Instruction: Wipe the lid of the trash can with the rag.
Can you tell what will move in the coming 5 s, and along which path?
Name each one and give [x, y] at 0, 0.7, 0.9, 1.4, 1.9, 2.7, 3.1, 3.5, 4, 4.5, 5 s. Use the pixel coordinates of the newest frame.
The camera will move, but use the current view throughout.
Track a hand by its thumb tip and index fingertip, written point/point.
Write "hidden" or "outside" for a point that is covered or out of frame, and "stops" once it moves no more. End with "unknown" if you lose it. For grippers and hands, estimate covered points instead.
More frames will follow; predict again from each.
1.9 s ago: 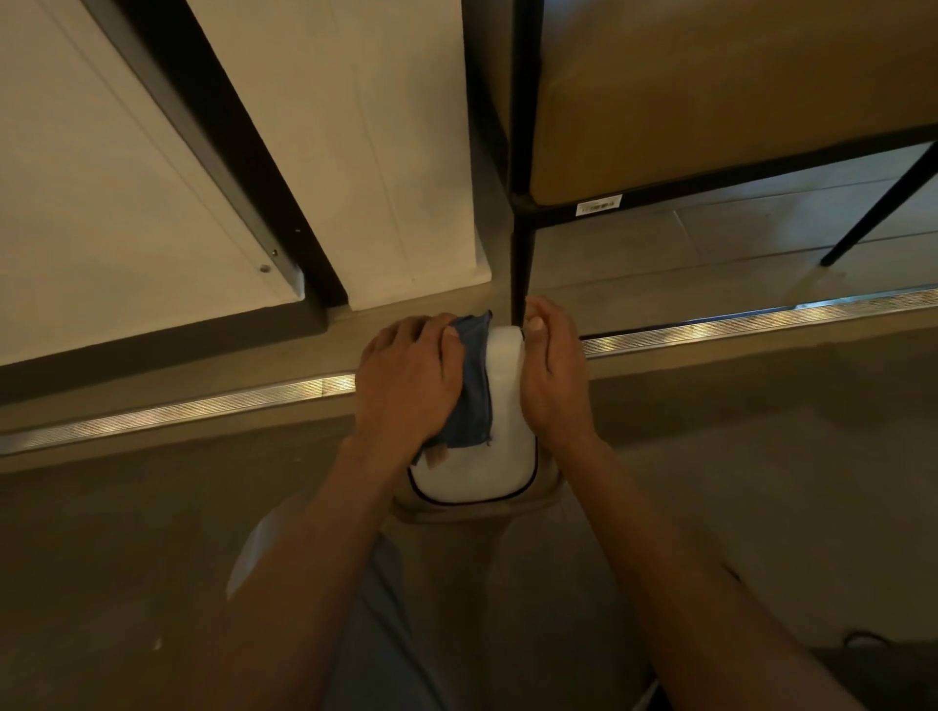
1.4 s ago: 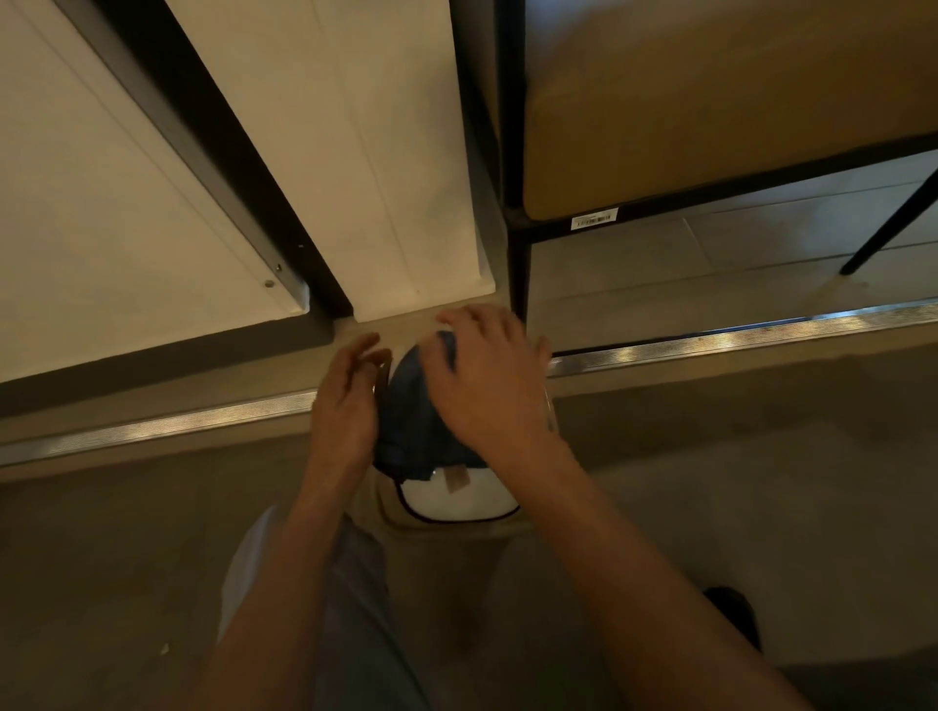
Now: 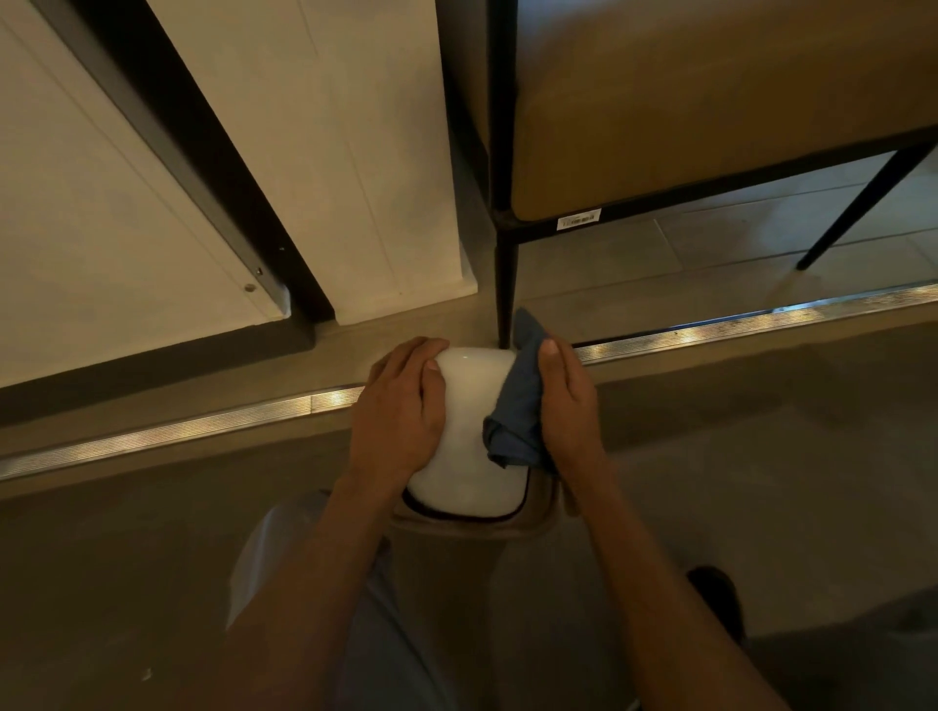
blue rag: [519, 399] [517, 406] [522, 451] [524, 405] [542, 415] [539, 431] [542, 454] [534, 480] [537, 422] [536, 438] [518, 400]
left hand: [431, 363]/[438, 342] [427, 361]/[436, 343] [428, 363]/[435, 342] [427, 358]/[433, 340] [427, 360]/[431, 339] [417, 356]/[421, 336] [418, 357]/[421, 336] [419, 358]/[419, 336] [416, 359]/[415, 336] [412, 357]/[413, 337] [415, 347]/[414, 325]
right hand: [545, 345]/[521, 344] [526, 356]/[521, 339] [546, 421]/[560, 388] [539, 343]/[523, 334] [547, 336]/[523, 333] [551, 370]/[544, 349] [557, 402]/[554, 375] [552, 460]/[572, 422] [514, 333]/[499, 318] [537, 426]/[559, 384] [521, 352]/[528, 316]

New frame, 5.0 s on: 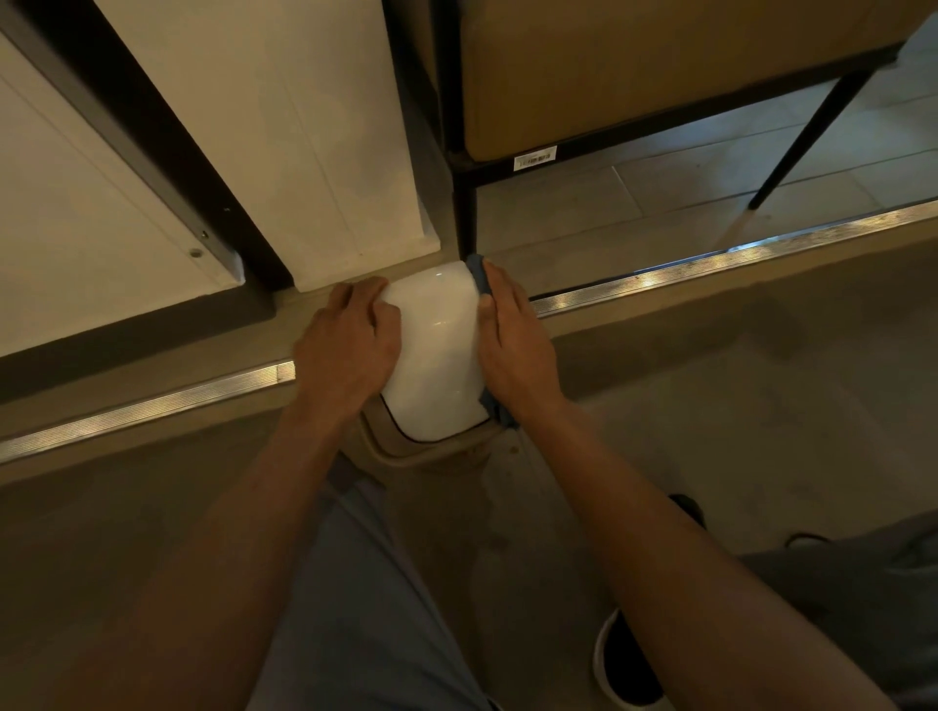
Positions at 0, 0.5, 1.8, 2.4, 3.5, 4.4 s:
blue rag: [485, 344] [505, 340] [469, 285] [463, 279] [464, 275] [510, 328]
left hand: [377, 298]/[375, 278] [392, 292]/[401, 272] [382, 289]/[391, 275] [385, 293]/[391, 289] [380, 289]/[389, 275] [377, 282]/[392, 271]
right hand: [484, 295]/[490, 260] [499, 362]/[518, 319] [432, 310]/[426, 275] [430, 309]/[407, 282] [474, 290]/[471, 254] [504, 348]/[521, 307]

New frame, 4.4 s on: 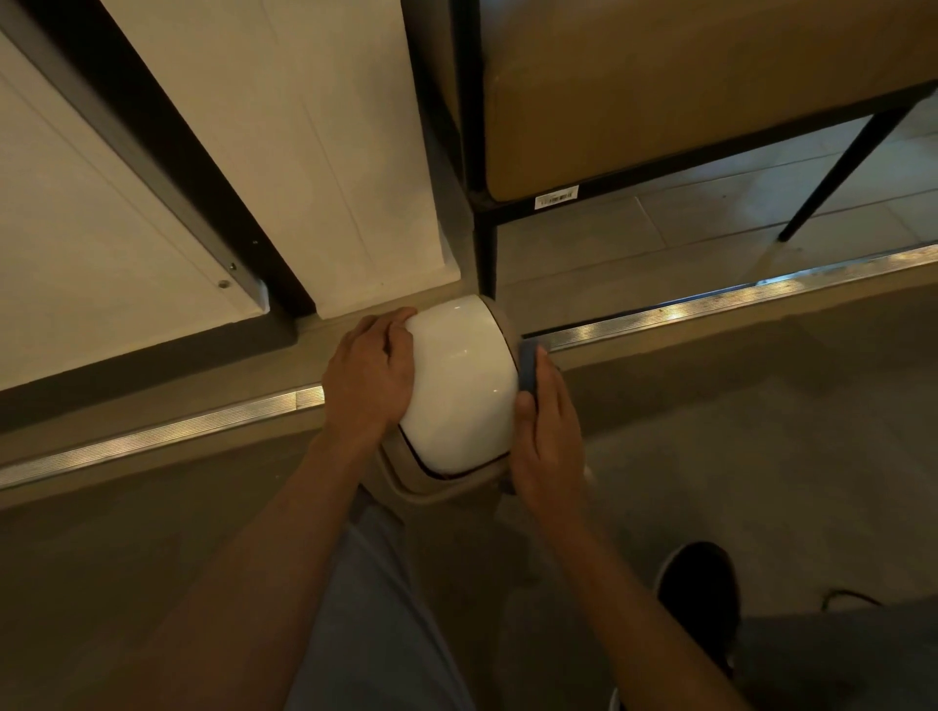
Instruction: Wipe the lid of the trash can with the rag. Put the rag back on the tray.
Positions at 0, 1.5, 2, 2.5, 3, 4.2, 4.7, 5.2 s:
blue rag: [528, 369] [493, 431] [494, 366] [490, 368] [521, 325] [499, 311] [539, 214] hidden
left hand: [395, 322]/[411, 309] [392, 324]/[406, 310] [388, 326]/[406, 320] [392, 326]/[408, 310] [400, 323]/[407, 320] [463, 281]/[456, 266] [444, 126]/[453, 165] unknown
right hand: [521, 391]/[540, 348] [474, 467]/[442, 422] [450, 340]/[437, 310] [474, 290]/[469, 281] [528, 252]/[523, 246] [522, 262]/[497, 243] [569, 130]/[538, 146] unknown

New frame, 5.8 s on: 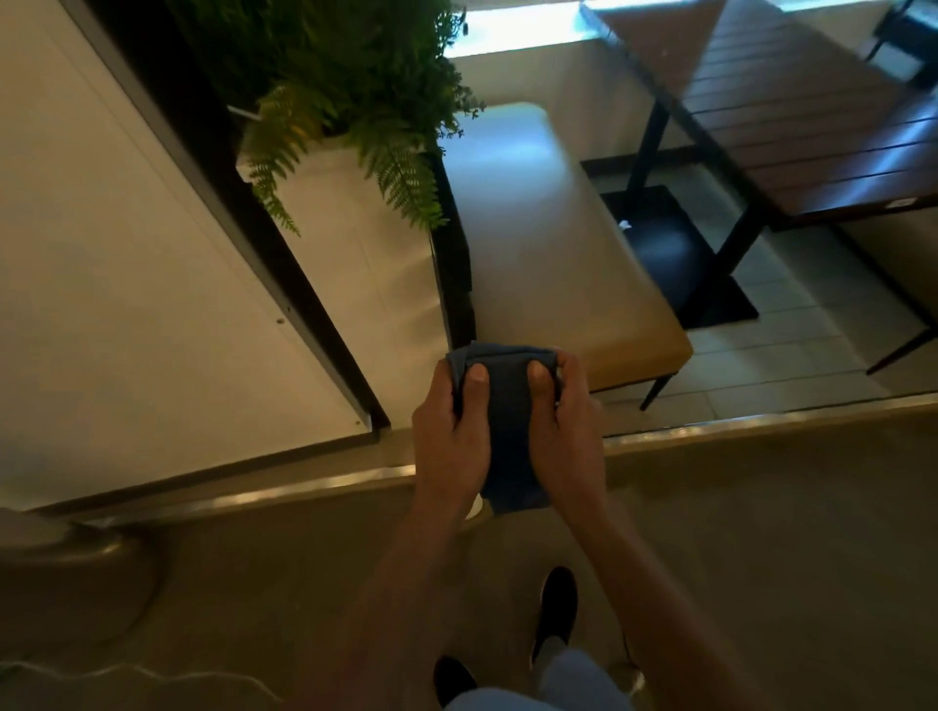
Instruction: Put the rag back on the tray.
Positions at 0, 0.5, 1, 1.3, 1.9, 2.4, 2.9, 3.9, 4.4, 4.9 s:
blue rag: [509, 422] [626, 408] [801, 381] [867, 378] outside outside outside outside outside outside
left hand: [475, 368]/[482, 359] [608, 343]/[621, 344] [805, 320]/[800, 330] [874, 327]/[876, 336] outside outside outside outside outside outside
right hand: [537, 366]/[534, 362] [672, 354]/[660, 352] [852, 345]/[832, 344] [922, 351]/[904, 353] outside outside outside outside outside outside

